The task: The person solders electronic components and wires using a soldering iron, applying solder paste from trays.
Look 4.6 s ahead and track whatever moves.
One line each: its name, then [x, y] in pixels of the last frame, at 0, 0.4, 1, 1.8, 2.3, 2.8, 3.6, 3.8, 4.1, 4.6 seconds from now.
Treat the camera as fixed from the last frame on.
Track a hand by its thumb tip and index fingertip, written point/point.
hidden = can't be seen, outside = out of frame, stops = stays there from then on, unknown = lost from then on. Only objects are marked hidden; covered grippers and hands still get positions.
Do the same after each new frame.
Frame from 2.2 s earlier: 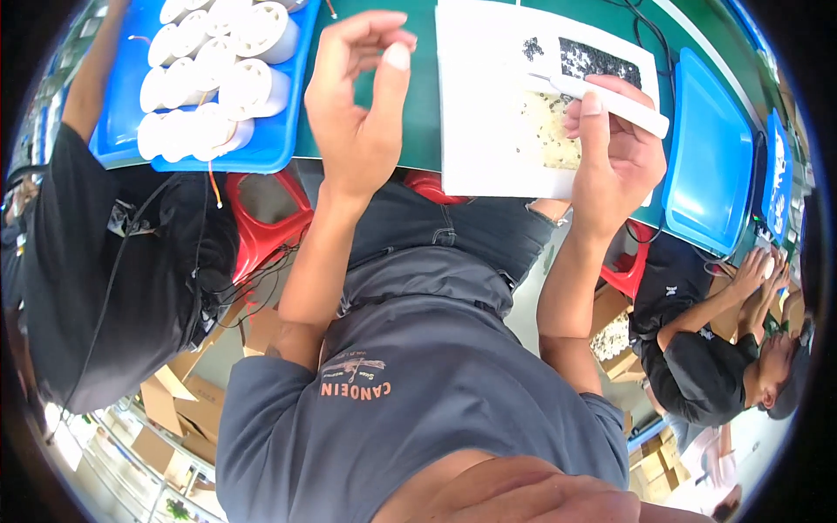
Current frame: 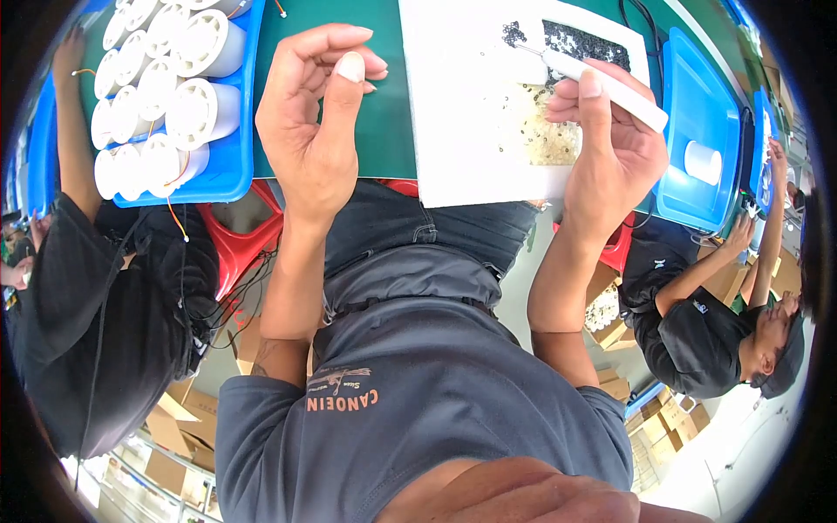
white pen-shaped tool with metal tip: [604, 86] [604, 82] [645, 113] [706, 277] [670, 140] [600, 73] [591, 6] [707, 118] [697, 180] [750, 148]
white cylindrical housing with wires: [702, 162] [702, 162] [702, 162] [715, 151] outside outside outside hidden hidden hidden
white cylindrical housing with wires: hidden hidden hidden hidden hidden hidden [769, 309] [769, 309] [708, 174] [783, 304]
right hand: [587, 77]/[591, 60] [595, 74]/[588, 59] [653, 139]/[649, 93] [697, 298]/[718, 263] [670, 143]/[686, 108] [585, 64]/[595, 34] [600, 9]/outside [703, 126]/[705, 99] [683, 169]/[691, 162] [719, 134]/[726, 103]

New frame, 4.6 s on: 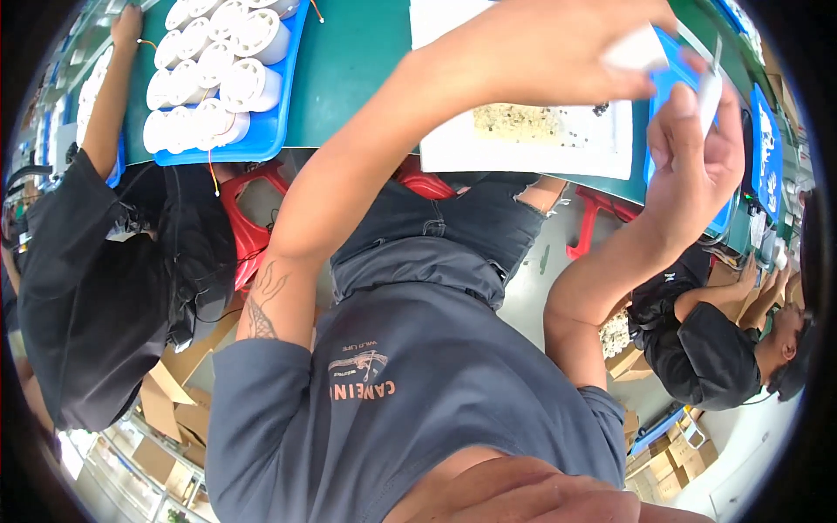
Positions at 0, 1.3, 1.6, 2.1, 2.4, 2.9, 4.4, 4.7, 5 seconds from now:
white pen-shaped tool with metal tip: [709, 98] [566, 81] [564, 80] [560, 83] [558, 81] [582, 78] [517, 81] [460, 74] [452, 70]
white cylindrical housing with wires: [637, 51] [348, 49] [348, 49] [346, 48] [345, 48] [351, 49] outside outside outside
left hand: [664, 76]/[664, 7] [333, 48]/[364, 35] [337, 43]/[359, 32] [332, 46]/[366, 34] [337, 42]/[359, 32] [331, 47]/[364, 34] outside outside outside
right hand: [675, 89]/[682, 66] [533, 75]/[542, 57] [531, 75]/[539, 57] [525, 80]/[536, 61] [526, 77]/[535, 59] [555, 67]/[559, 57] [501, 82]/[504, 46] [451, 78]/[445, 36] [443, 76]/[438, 38]

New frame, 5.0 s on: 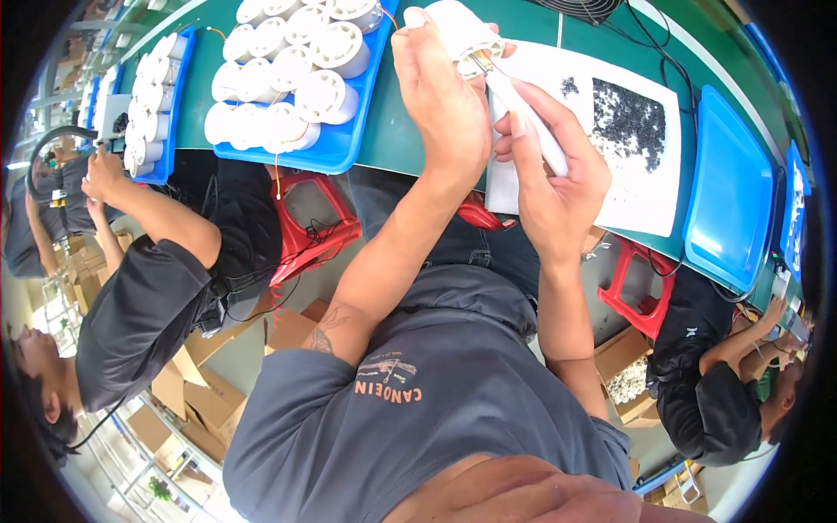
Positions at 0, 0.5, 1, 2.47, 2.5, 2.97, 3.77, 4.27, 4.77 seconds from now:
white pen-shaped tool with metal tip: [527, 118] [548, 86] [638, 103] [595, 120] [598, 118] [630, 120] [620, 117] [636, 129] [625, 157]
white cylindrical housing with wires: [466, 37] outside hidden hidden hidden hidden hidden hidden hidden
left hand: [440, 17]/[450, 12] outside unknown
right hand: [519, 122]/[517, 85] [544, 94]/[545, 59] [613, 97]/[613, 77] [563, 112]/[572, 94] [567, 109]/[575, 93] [607, 112]/[603, 103] [599, 110]/[596, 104] [634, 136]/[622, 107] [629, 171]/[621, 133]

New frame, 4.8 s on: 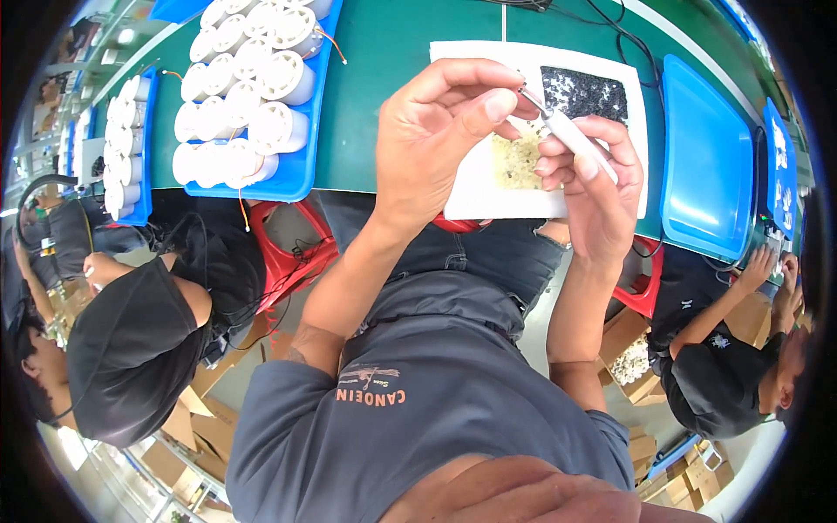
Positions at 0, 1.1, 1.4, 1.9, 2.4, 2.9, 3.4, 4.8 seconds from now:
white pen-shaped tool with metal tip: [579, 144] [641, 142] [673, 152] [700, 215] [715, 249] [731, 216] [659, 154] [572, 77]
white cylindrical housing with wires: hidden hidden hidden hidden [725, 196] [721, 187] [521, 36] hidden
left hand: [502, 100]/[509, 75] [433, 124]/[430, 114] [429, 114]/[426, 106] [377, 111]/[382, 116] [389, 103]/[392, 113] [503, 118]/[520, 91] [575, 40]/outside unknown
right hand: [584, 158]/[573, 119] [637, 163]/[636, 125] [663, 152]/[667, 131] [683, 179]/[690, 173] [706, 214]/[712, 212] [722, 197]/[725, 197] [618, 161]/[653, 104] [555, 85]/[547, 14]

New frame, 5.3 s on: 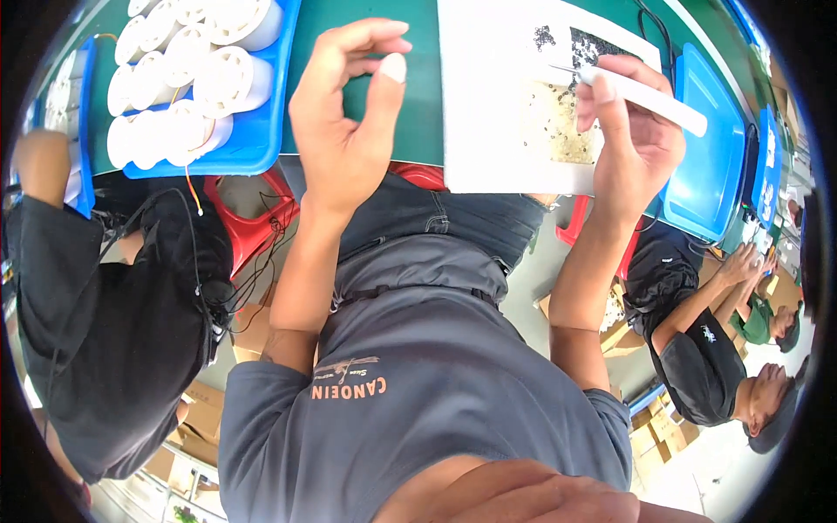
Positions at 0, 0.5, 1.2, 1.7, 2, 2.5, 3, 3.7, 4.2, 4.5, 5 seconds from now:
white pen-shaped tool with metal tip: [641, 95] [608, 80] [638, 90] [626, 85] [615, 74] [622, 63] [631, 66] [561, 56] [555, 48] [545, 47] [604, 29]
white cylindrical housing with wires: hidden [695, 157] [695, 157] [695, 157] [717, 184] [742, 220] [757, 247] outside outside outside outside
left hand: [400, 59]/[399, 26] [394, 55]/[396, 28] [394, 55]/[398, 30] [414, 47]/[421, 25] [694, 203]/[708, 180] [665, 175]/[691, 148] [735, 239]/[752, 211] outside outside outside unknown
right hand: [599, 80]/[605, 55] [563, 69]/[573, 48] [599, 72]/[602, 58] [583, 69]/[589, 55] [594, 62]/[581, 69] [596, 49]/[589, 82] [657, 76]/[611, 35] [546, 57]/[549, 5] [536, 46]/[534, 2] [528, 44]/[530, 3] [598, 36]/[599, 1]

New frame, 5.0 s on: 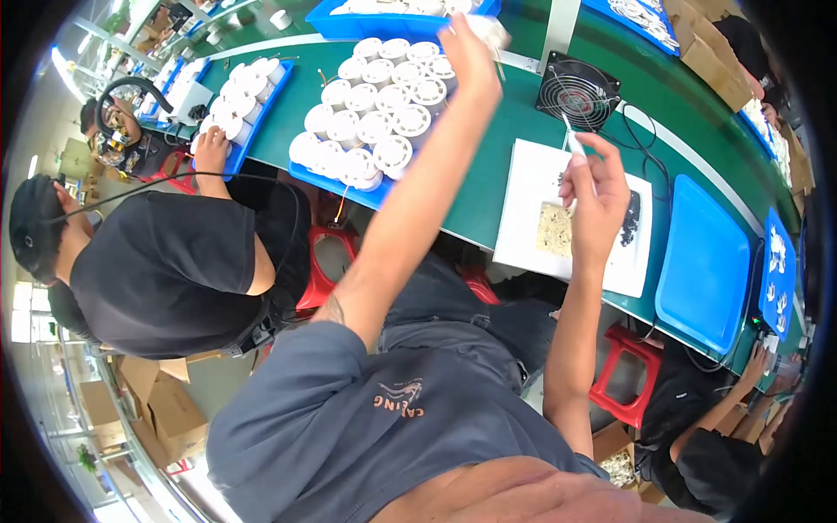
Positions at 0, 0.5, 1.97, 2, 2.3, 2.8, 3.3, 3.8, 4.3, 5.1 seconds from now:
white pen-shaped tool with metal tip: [579, 156] [605, 167] [580, 183] [580, 183] [580, 180] [608, 188] [603, 188] [607, 186] [604, 184] [610, 203]
left hand: [464, 11]/[479, 14] [460, 55]/[466, 41] [480, 178]/[483, 162] [480, 178]/[483, 162] [480, 178]/[483, 162] [474, 176]/[479, 163] [473, 175]/[477, 162] [473, 175]/[478, 162] [473, 176]/[477, 165] [487, 154]/[492, 146]
right hand: [575, 160]/[577, 138] [594, 162]/[586, 157] [560, 183]/[568, 170] [559, 183]/[568, 170] [564, 179]/[570, 168] [595, 182]/[599, 176] [589, 180]/[593, 174] [607, 187]/[601, 177] [612, 204]/[609, 180] [613, 221]/[612, 192]

